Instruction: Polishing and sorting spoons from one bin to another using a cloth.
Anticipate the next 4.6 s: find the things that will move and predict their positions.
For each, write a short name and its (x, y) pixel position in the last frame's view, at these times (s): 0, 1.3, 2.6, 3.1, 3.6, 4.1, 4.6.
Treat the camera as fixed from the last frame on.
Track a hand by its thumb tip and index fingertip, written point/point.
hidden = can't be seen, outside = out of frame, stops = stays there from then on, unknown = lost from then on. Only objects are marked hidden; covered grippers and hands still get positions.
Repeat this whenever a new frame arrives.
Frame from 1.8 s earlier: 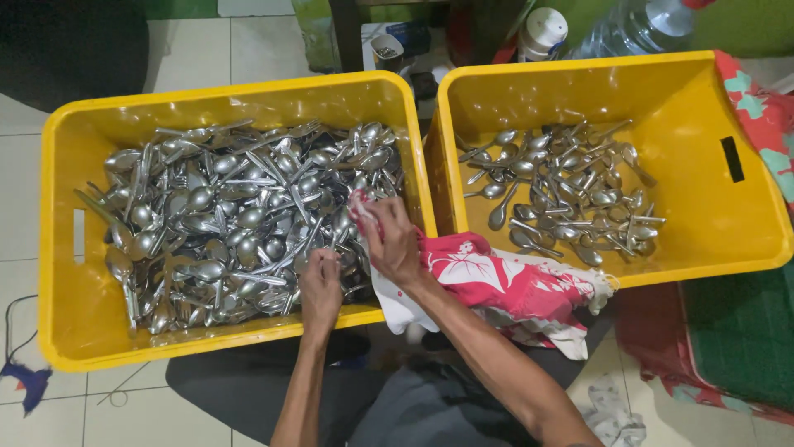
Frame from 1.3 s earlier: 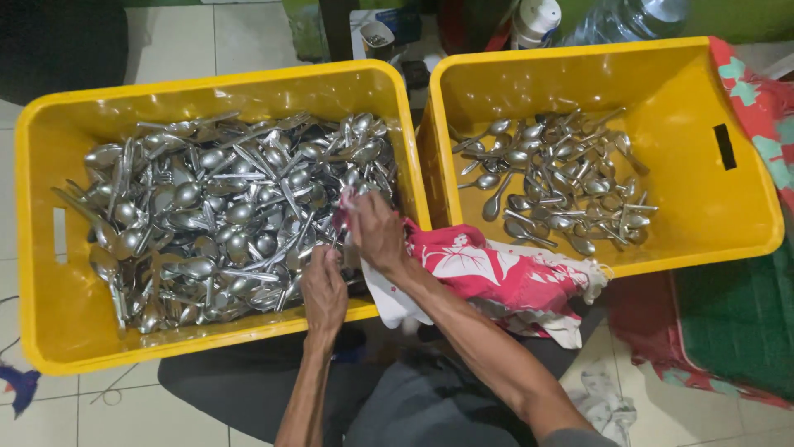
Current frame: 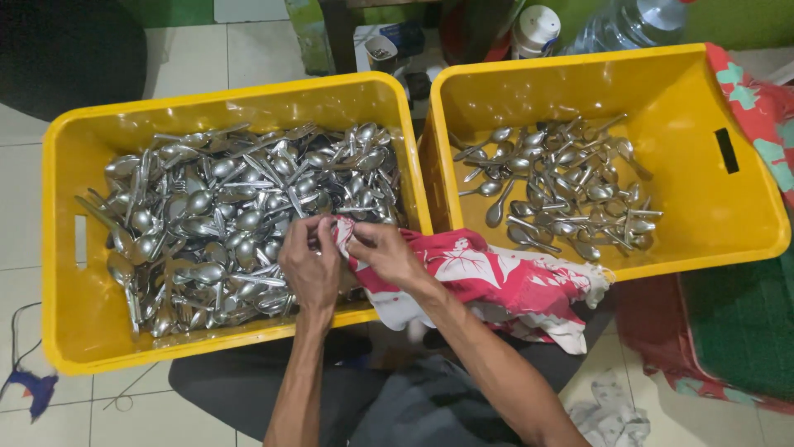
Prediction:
steel spoon: (333, 231) (353, 224) (345, 230) (337, 260) (329, 251) (442, 147) hidden
left hand: (325, 222)/(326, 224) (332, 215)/(355, 208) (338, 263)/(341, 239) (320, 229)/(342, 216) (301, 219)/(330, 212) (356, 135)/(342, 100) (281, 219)/(283, 212)
right hand: (344, 249)/(343, 246) (361, 243)/(353, 253) (361, 212)/(361, 203) (352, 253)/(368, 270) (330, 269)/(336, 279) (340, 283)/(356, 296) (341, 283)/(352, 287)

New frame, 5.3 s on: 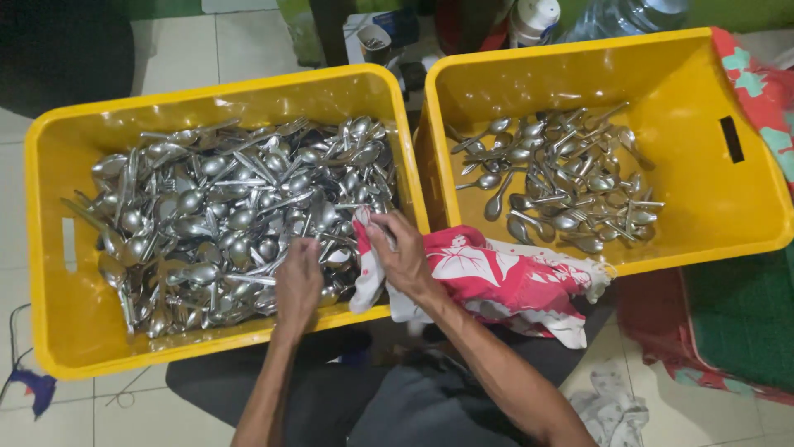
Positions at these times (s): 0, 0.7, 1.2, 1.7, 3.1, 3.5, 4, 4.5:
red and white floral cloth: (476, 271) (471, 271) (458, 267) (468, 265) (460, 279) (470, 273) stops
steel spoon: (310, 221) (338, 243) (344, 246) (358, 252) (304, 229) (340, 241) (341, 241) (349, 236)
left hand: (314, 246)/(318, 247) (331, 263)/(338, 266) (348, 261)/(361, 276) (365, 269)/(368, 294) (300, 220)/(323, 210) (313, 242)/(332, 234) (327, 267)/(340, 259) (349, 270)/(350, 247)
right hand: (366, 232)/(364, 225) (372, 200)/(372, 202) (345, 228)/(349, 234) (361, 218)/(370, 238) (334, 265)/(347, 288) (364, 235)/(363, 216) (366, 215)/(362, 207) (342, 231)/(342, 238)

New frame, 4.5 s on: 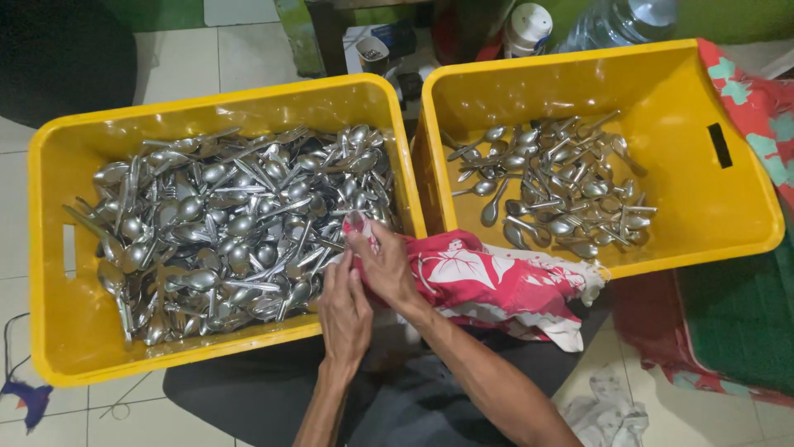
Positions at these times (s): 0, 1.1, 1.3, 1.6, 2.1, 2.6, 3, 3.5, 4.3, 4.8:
red and white floral cloth: (471, 273) (470, 274) (469, 275) (475, 267) (434, 256) (457, 245) (498, 278) (618, 313) (485, 246) (486, 260)
steel spoon: (354, 236) (307, 260) (313, 211) hidden hidden hidden hidden hidden hidden hidden
left hand: (354, 269)/(355, 246) (262, 216)/(291, 205) (260, 166)/(267, 149) (353, 217)/(376, 185) (330, 271)/(356, 242) (321, 234)/(280, 185) (475, 322)/(483, 277) (578, 390)/(582, 298) (317, 160)/(311, 157) (295, 182)/(292, 177)
right hand: (347, 230)/(347, 237) (337, 288)/(338, 291) (345, 295)/(345, 283) (381, 244)/(360, 229) (472, 206)/(453, 191) (535, 208)/(502, 188) (549, 276)/(541, 255) (753, 273)/(740, 219) (400, 156)/(395, 161) (402, 153)/(394, 152)

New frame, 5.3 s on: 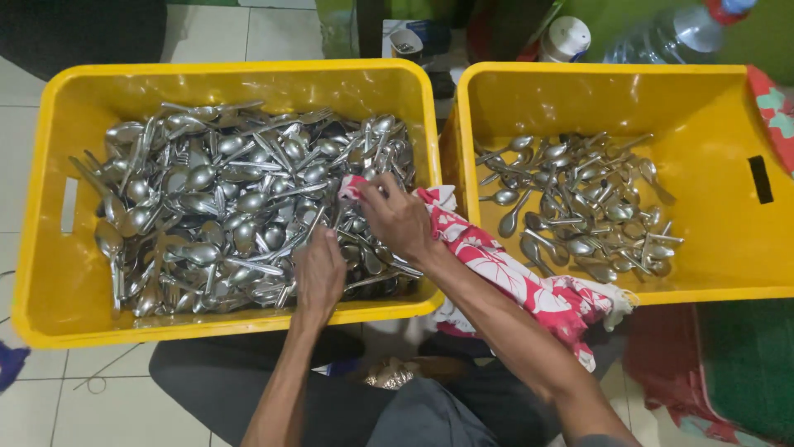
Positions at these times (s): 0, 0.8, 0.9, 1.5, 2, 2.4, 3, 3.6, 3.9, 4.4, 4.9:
steel spoon: (325, 209) (334, 211) (345, 206) (359, 200) (346, 177) (336, 227) (310, 224) (319, 191) (290, 178) (341, 223) (314, 226)
left hand: (327, 231)/(337, 243) (331, 230)/(341, 242) (333, 229)/(341, 243) (341, 233)/(355, 250) (336, 202)/(336, 220) (295, 177)/(322, 174) (262, 167)/(290, 163) (327, 176)/(304, 175) (289, 186)/(307, 182) (329, 202)/(356, 224) (275, 186)/(296, 180)
right hand: (361, 194)/(363, 190) (358, 203)/(360, 202) (353, 210)/(354, 209) (377, 167)/(368, 153) (339, 194)/(351, 216) (359, 193)/(358, 211) (353, 230)/(350, 235) (349, 230)/(350, 224) (355, 212)/(351, 190) (344, 206)/(338, 190) (333, 254)/(331, 249)

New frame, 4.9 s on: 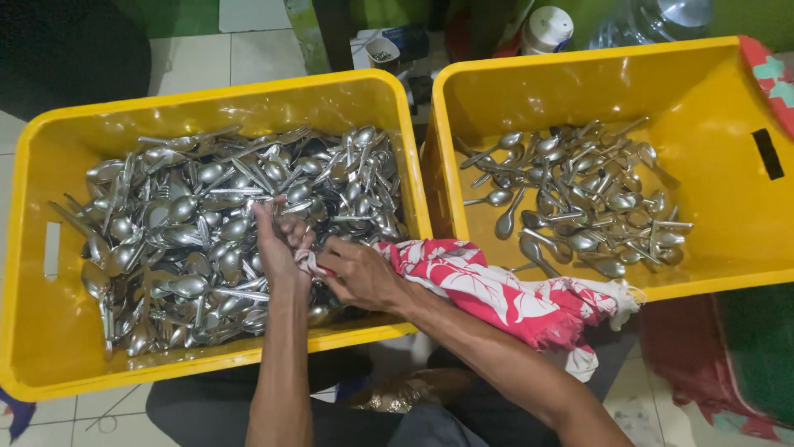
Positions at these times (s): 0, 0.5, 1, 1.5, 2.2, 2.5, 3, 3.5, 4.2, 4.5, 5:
red and white floral cloth: (481, 286) (482, 284) (483, 292) (487, 294) (483, 293) (480, 285) (478, 268) (486, 269) (484, 267) (482, 265) (486, 270)
steel spoon: (301, 246) (324, 232) (298, 193) hidden hidden hidden hidden hidden hidden hidden hidden
steel spoon: hidden hidden hidden hidden (243, 224) (289, 217) (303, 236) (323, 228) (333, 244) (329, 242) (308, 214)
left hand: (259, 208)/(281, 201) (300, 214)/(335, 209) (229, 155)/(274, 138) (269, 223)/(262, 218) (242, 242)/(246, 244) (276, 252)/(287, 256) (316, 259)/(323, 276) (306, 263)/(325, 272) (319, 265)/(331, 268) (320, 265)/(331, 263) (306, 257)/(321, 251)
right hand: (322, 273)/(320, 268) (328, 241)/(330, 237) (326, 300)/(332, 290) (336, 294)/(338, 288) (334, 291)/(338, 285) (339, 226)/(341, 218) (333, 219)/(322, 207) (355, 194)/(345, 183) (341, 203)/(349, 205) (337, 211)/(346, 216) (377, 187)/(371, 192)

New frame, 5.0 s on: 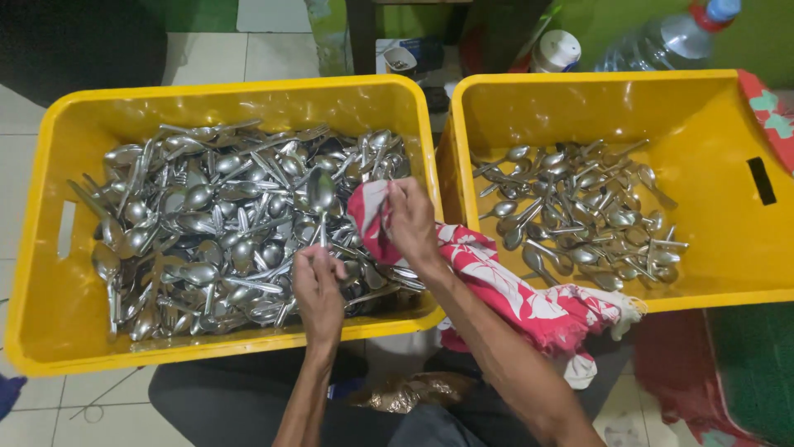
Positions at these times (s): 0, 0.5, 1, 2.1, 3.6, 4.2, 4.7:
red and white floral cloth: (494, 276) (494, 284) (461, 289) (464, 282) (480, 291) stops
steel spoon: (323, 209) (378, 199) (403, 179) (390, 243) (351, 245) (343, 232) (357, 286)
left hand: (318, 251)/(332, 246) (377, 240)/(380, 254) (406, 276)/(400, 277) (356, 238)/(352, 234) (341, 254)/(364, 286) (348, 273)/(344, 254) (331, 216)/(356, 207)
right hand: (392, 187)/(385, 192) (374, 216)/(387, 201) (390, 184)/(398, 196) (384, 248)/(384, 246) (362, 224)/(357, 212) (364, 217)/(356, 200) (360, 234)/(354, 232)

